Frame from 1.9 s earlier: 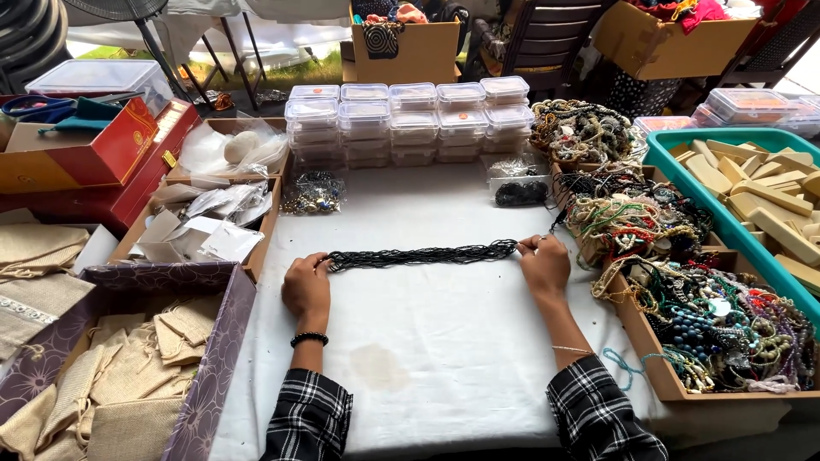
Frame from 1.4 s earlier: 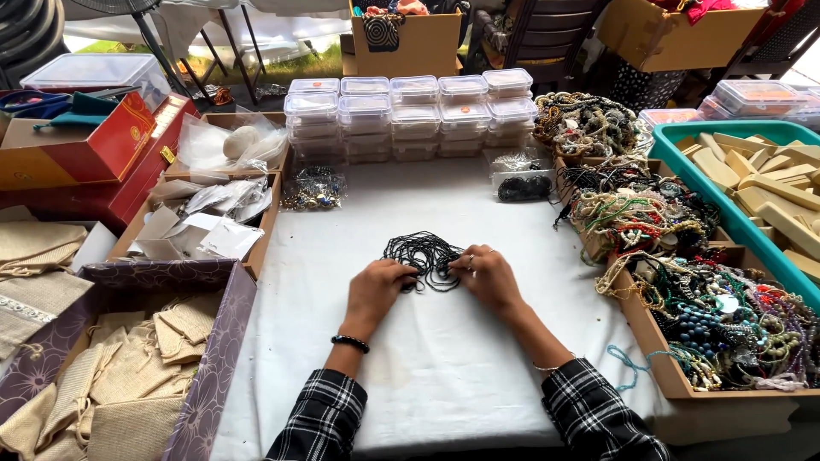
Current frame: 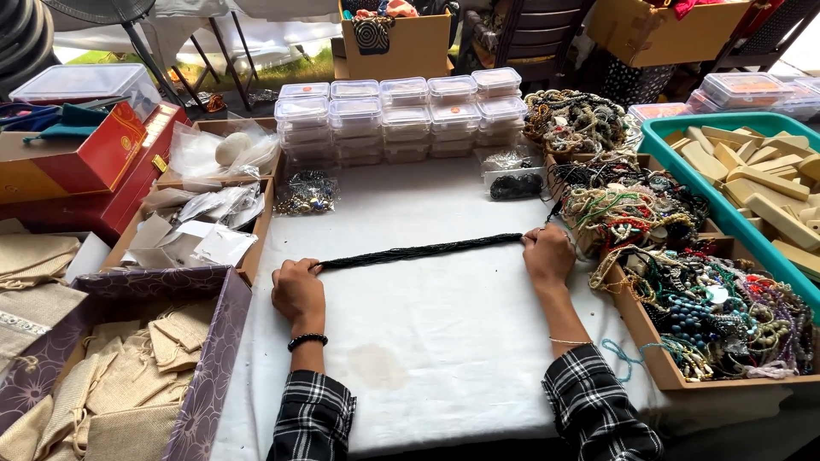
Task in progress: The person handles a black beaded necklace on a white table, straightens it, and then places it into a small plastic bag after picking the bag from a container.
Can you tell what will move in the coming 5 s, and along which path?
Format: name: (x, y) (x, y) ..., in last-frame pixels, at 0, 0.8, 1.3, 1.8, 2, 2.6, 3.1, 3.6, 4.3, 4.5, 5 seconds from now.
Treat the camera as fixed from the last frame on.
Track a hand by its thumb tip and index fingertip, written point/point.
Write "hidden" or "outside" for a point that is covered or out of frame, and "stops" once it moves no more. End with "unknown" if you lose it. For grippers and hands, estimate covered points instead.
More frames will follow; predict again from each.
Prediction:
left hand: (314, 267)/(315, 265) (392, 271)/(393, 269) (339, 262)/(337, 258) (371, 267)/(374, 264) (322, 267)/(322, 266) (404, 278)/(407, 271) (320, 265)/(321, 263) (396, 276)/(395, 270) (307, 269)/(307, 266) (325, 271)/(326, 266) (408, 289)/(409, 278)
right hand: (524, 239)/(528, 240) (463, 257)/(458, 259) (513, 241)/(513, 235) (480, 251)/(474, 248) (535, 236)/(531, 230) (434, 282)/(429, 278) (535, 240)/(532, 236) (457, 266)/(454, 260) (521, 243)/(521, 241) (515, 242)/(513, 240) (440, 284)/(432, 275)

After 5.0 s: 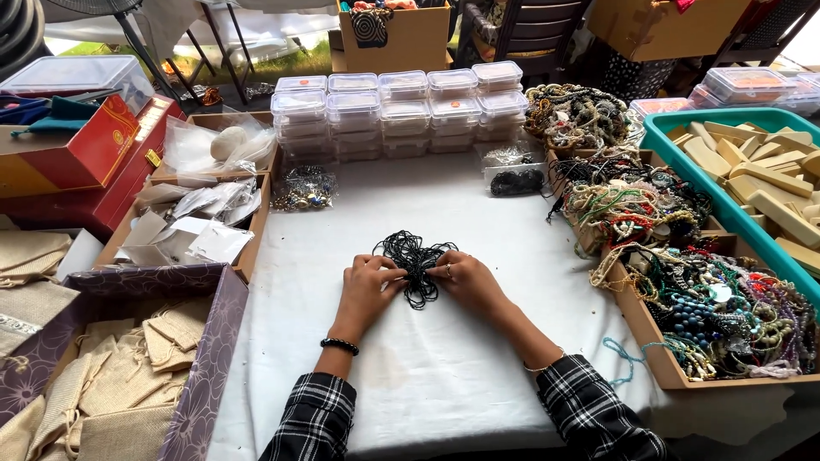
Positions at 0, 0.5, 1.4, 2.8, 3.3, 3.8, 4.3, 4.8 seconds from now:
left hand: (404, 285)/(405, 275) (304, 261)/(305, 261) (336, 260)/(329, 258) (305, 270)/(307, 268) (395, 277)/(400, 267) (307, 263)/(310, 266) (406, 280)/(406, 276) (295, 264)/(297, 267)
right hand: (436, 280)/(428, 272) (525, 236)/(525, 235) (501, 240)/(498, 238) (514, 236)/(514, 234) (438, 276)/(434, 276) (523, 234)/(522, 233) (442, 274)/(433, 266) (530, 237)/(526, 237)

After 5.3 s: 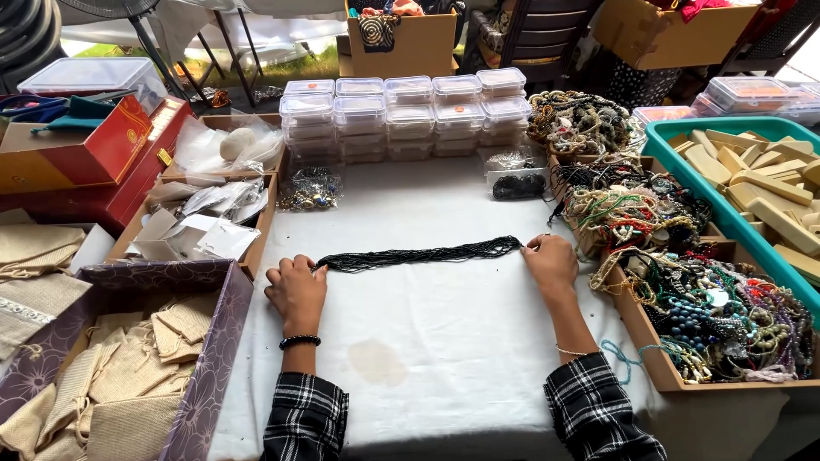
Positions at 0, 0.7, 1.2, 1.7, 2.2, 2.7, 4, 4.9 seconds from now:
black multi-strand beaded necklace: (420, 255) (429, 253) (382, 252) (418, 249) stops
left hand: (325, 270)/(310, 268) (338, 274)/(343, 251) (266, 180)/(258, 168) (269, 185)/(254, 166) (268, 174)/(262, 160) (285, 166)/(272, 172) (261, 159)/(260, 164) (261, 155)/(259, 169)
right hand: (525, 250)/(530, 249) (519, 243)/(518, 238) (475, 270)/(464, 260) (338, 200)/(338, 199) (285, 178)/(286, 176) (294, 167)/(291, 164) stops

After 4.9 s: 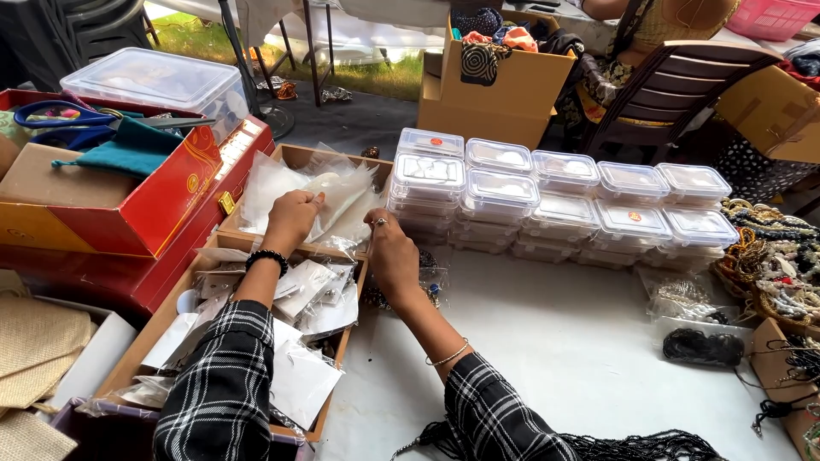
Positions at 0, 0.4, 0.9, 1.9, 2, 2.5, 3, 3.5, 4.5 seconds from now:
clear plastic bag: hidden hidden hidden (346, 210) (347, 213) (421, 309) outside outside outside
left hand: (324, 196)/(317, 211) (322, 193)/(321, 205) (322, 208)/(323, 210) (330, 225)/(330, 209) (330, 225)/(331, 210) (313, 220)/(319, 198) (482, 340)/(475, 354) (524, 429)/(522, 411) (535, 418)/(532, 398)
right hand: (375, 228)/(372, 220) (377, 228)/(370, 217) (349, 225)/(329, 183) (356, 237)/(352, 234) (361, 248)/(356, 244) (494, 312)/(481, 299) (574, 396)/(578, 382) (638, 412)/(645, 414) (618, 433)/(607, 414)

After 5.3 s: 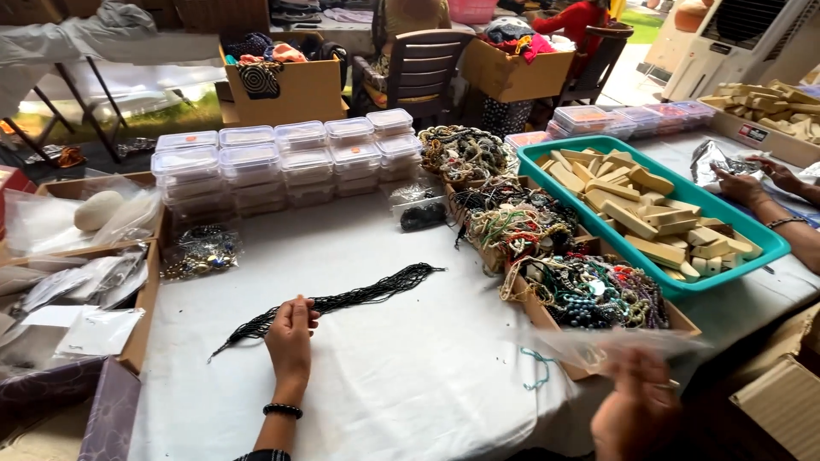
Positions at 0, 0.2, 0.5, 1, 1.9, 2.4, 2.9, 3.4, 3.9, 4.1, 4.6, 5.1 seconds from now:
clear plastic bag: (615, 346) (722, 383) (732, 427) (615, 449) (622, 429) (627, 425) hidden hidden hidden hidden hidden hidden
left hand: (294, 298)/(313, 308) (442, 351)/(441, 343) (618, 403)/(610, 367) (603, 382)/(579, 379) (608, 382)/(585, 384) (580, 320)/(567, 319) (281, 233)/(279, 233) (182, 223)/(168, 220) (149, 214)/(151, 210) (146, 212)/(148, 204) (145, 203)/(143, 192) (135, 180)/(134, 175)
right hand: (625, 352)/(629, 345) (724, 412)/(731, 404) (719, 434)/(749, 431) (617, 447)/(604, 426) (618, 410)/(598, 396) (672, 386)/(676, 380) (425, 327)/(418, 323) (255, 344)/(256, 340) (240, 327)/(240, 325) (242, 321)/(244, 320) (238, 319)/(240, 319) (236, 315)/(237, 315)

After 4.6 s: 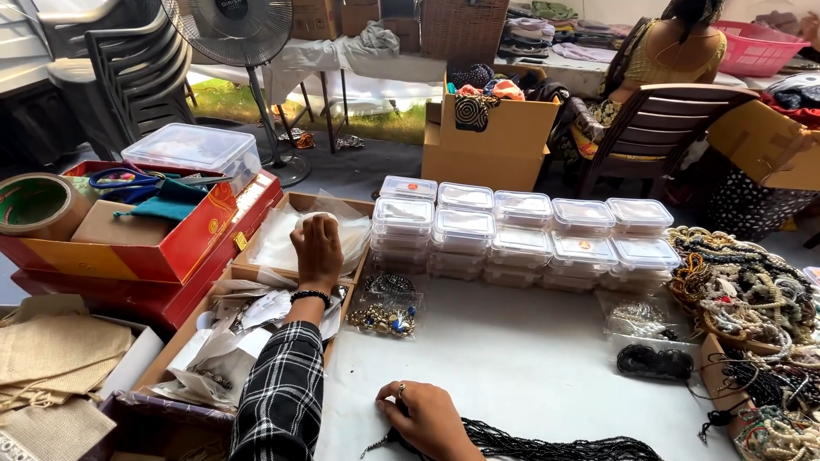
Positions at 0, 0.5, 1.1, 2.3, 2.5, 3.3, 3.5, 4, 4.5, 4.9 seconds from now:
black multi-strand beaded necklace: (525, 447) (525, 447) (525, 447) outside outside outside stops
small clear plastic bag: hidden (313, 218) (413, 380) outside outside outside (613, 428) (517, 418) (542, 432) (513, 404)
left hand: (329, 233)/(330, 223) (329, 218)/(330, 214) (367, 331)/(362, 324) (377, 437)/(393, 400) (381, 413)/(374, 398) outside outside (516, 460)/(509, 451) outside outside
right hand: (381, 405)/(382, 401) (381, 402)/(381, 398) (500, 341)/(449, 329) (624, 451)/(624, 439) (672, 432)/(673, 428) outside outside/(569, 448) (572, 451)/outside outside (562, 454)/(561, 446)

